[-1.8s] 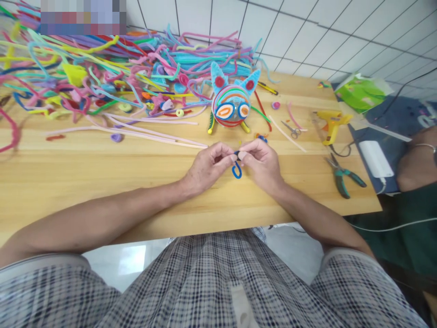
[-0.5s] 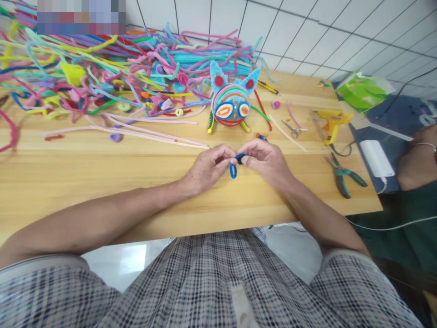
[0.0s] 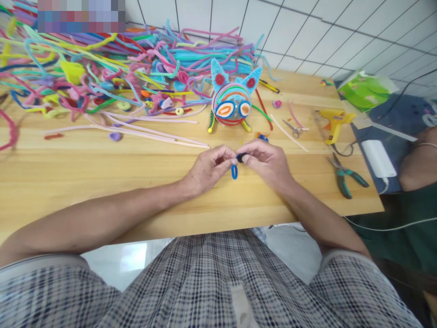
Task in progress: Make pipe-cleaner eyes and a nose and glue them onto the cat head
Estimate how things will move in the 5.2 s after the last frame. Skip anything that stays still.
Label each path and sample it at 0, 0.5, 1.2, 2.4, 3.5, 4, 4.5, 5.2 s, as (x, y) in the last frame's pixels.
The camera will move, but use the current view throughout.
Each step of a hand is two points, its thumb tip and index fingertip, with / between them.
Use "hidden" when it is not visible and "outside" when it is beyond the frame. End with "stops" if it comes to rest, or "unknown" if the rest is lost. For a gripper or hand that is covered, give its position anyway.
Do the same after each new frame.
blue and black pipe-cleaner coil: (238, 163) (236, 162) (237, 166) (230, 142) (233, 151) (233, 149) (232, 146) (233, 152)
left hand: (244, 161)/(233, 165) (234, 161)/(232, 162) (237, 162)/(235, 167) (230, 143)/(228, 146) (233, 152)/(230, 152) (231, 152)/(228, 152) (231, 152)/(228, 155) (231, 154)/(231, 158)
right hand: (240, 158)/(236, 155) (236, 155)/(235, 152) (235, 163)/(240, 159) (227, 138)/(233, 132) (228, 148)/(234, 144) (230, 143)/(234, 139) (229, 141)/(235, 139) (229, 150)/(234, 149)

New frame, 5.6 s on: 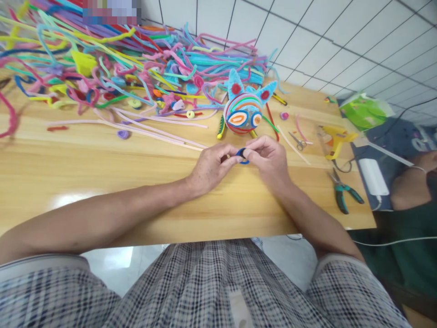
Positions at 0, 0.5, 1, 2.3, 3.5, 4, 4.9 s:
left hand: (240, 158)/(238, 161) (238, 159)/(237, 162) (238, 158)/(237, 160) (239, 159)/(236, 161) (244, 158)/(236, 164) (243, 166)/(237, 171) (254, 163)/(232, 167)

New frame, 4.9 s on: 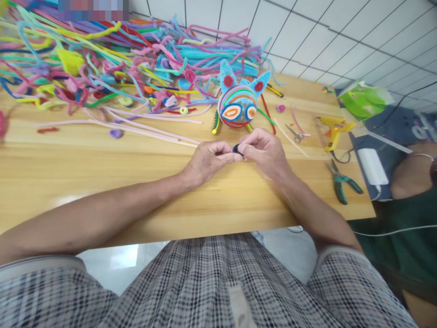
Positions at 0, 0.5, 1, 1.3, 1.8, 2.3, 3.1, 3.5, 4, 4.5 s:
blue and black pipe-cleaner coil: (237, 149) (238, 147) (237, 149) (238, 148) (238, 148) (240, 146) (236, 139) stops
left hand: (249, 156)/(227, 161) (245, 154)/(234, 162) (245, 157)/(229, 160) (248, 158)/(234, 160) (248, 156)/(232, 160) (250, 158)/(233, 160) (245, 150)/(232, 151) (248, 147)/(228, 151) (245, 149)/(229, 145) (241, 141)/(227, 141)
right hand: (235, 149)/(244, 148) (236, 145)/(245, 146) (233, 149)/(244, 148) (236, 147)/(245, 146) (236, 145)/(243, 145) (241, 137)/(240, 139) (236, 151)/(233, 137) (236, 146)/(232, 143) (235, 144)/(235, 144) (234, 146)/(233, 137)

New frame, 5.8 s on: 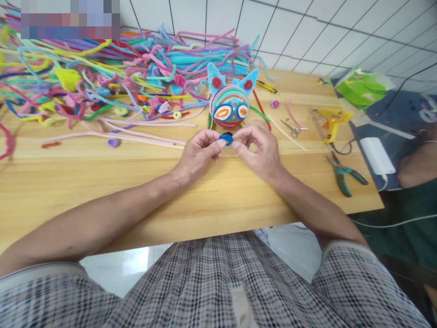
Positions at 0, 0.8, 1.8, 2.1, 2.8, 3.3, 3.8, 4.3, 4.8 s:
left hand: (231, 142)/(220, 143) (235, 148)/(223, 148) (234, 149)/(225, 152) (235, 147)/(226, 152) (233, 143)/(225, 150) (228, 147)/(225, 151) (233, 149)/(225, 150) (234, 146)/(221, 148) (229, 147)/(220, 151)

